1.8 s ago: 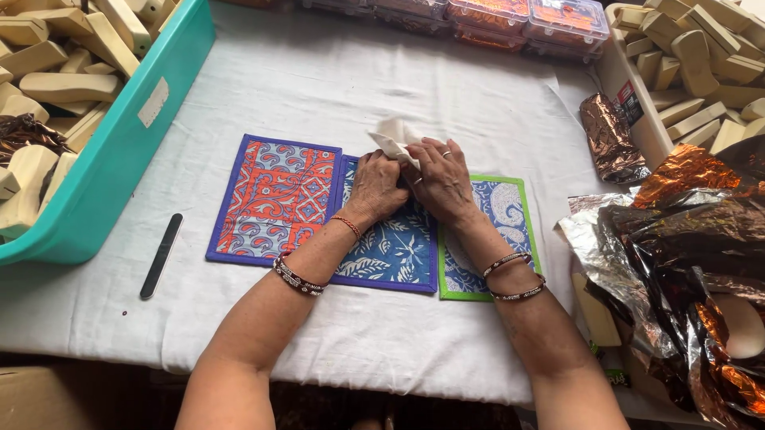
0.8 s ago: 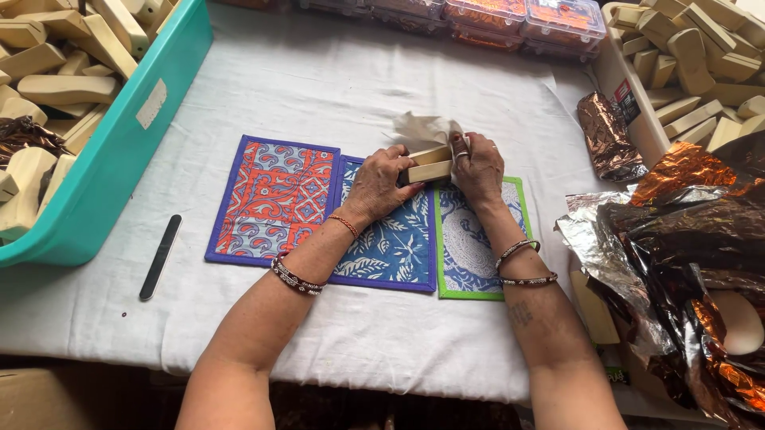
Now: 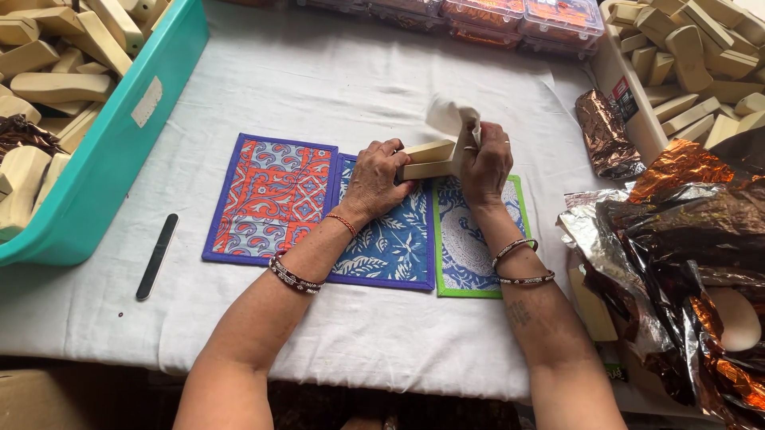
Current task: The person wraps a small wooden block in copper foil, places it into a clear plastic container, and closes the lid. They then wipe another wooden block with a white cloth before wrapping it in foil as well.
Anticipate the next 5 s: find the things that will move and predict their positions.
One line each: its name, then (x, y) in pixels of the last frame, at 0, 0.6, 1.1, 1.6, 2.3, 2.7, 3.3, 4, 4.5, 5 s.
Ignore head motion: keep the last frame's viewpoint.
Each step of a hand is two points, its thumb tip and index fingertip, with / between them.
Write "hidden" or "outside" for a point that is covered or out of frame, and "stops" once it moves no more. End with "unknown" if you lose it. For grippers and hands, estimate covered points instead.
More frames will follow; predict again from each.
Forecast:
pair of pale wooden blocks: (424, 160) (420, 161) (415, 162) (409, 154) (410, 156) (410, 156) (409, 161) (346, 176) (346, 176) (400, 157)
white cloth: (453, 118) (445, 121) (404, 134) (468, 136) stops
left hand: (412, 186)/(408, 165) (415, 185)/(406, 164) (411, 182)/(409, 160) (398, 175)/(401, 155) (399, 174)/(409, 130) (397, 174)/(413, 132) (397, 175)/(404, 144) (429, 168)/(422, 168) (425, 172)/(424, 158) (397, 174)/(399, 140)
right hand: (462, 132)/(467, 133) (453, 141)/(456, 134) (427, 149)/(432, 136) (413, 167)/(423, 130) (416, 178)/(419, 139) (410, 180)/(418, 140) (406, 182)/(412, 144) (391, 186)/(381, 162) (395, 180)/(390, 157) (407, 175)/(413, 139)

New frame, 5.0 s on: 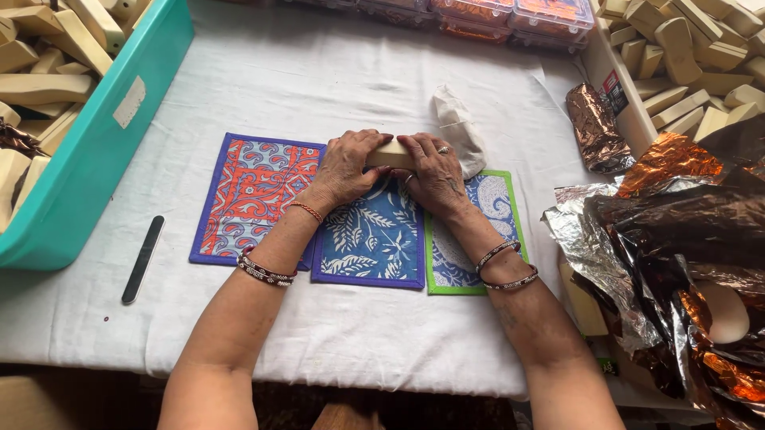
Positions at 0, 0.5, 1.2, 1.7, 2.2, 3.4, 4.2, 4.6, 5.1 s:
pair of pale wooden blocks: (390, 154) (400, 154) (405, 160) stops
copper and silver foil sheet: (681, 221) (681, 221) (681, 221) (681, 221) (681, 221) (730, 230) (722, 237) (731, 248) (595, 198)
right hand: (397, 171)/(403, 135) (399, 173)/(403, 134) (407, 186)/(412, 139) (685, 273)/(690, 257) outside (756, 274)/outside (693, 326)/(728, 317) outside unknown

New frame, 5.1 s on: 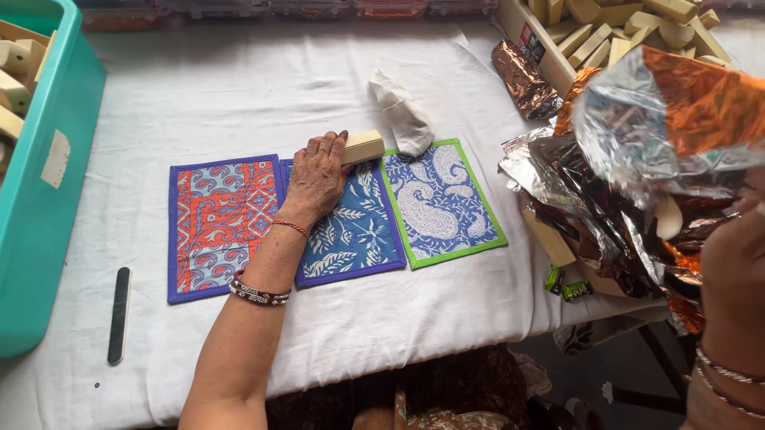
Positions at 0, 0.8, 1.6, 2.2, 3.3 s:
pair of pale wooden blocks: (357, 148) (309, 117) (348, 115) (337, 116) (296, 94)
white cloth: (402, 113) hidden hidden (423, 109) (422, 93)
copper and silver foil sheet: (531, 140) (370, 120) (381, 131) (364, 133) (343, 140)
left hand: (343, 171)/(343, 133) (311, 135)/(290, 113) (329, 125)/(349, 114) (326, 126)/(339, 115) (303, 110)/(277, 91)

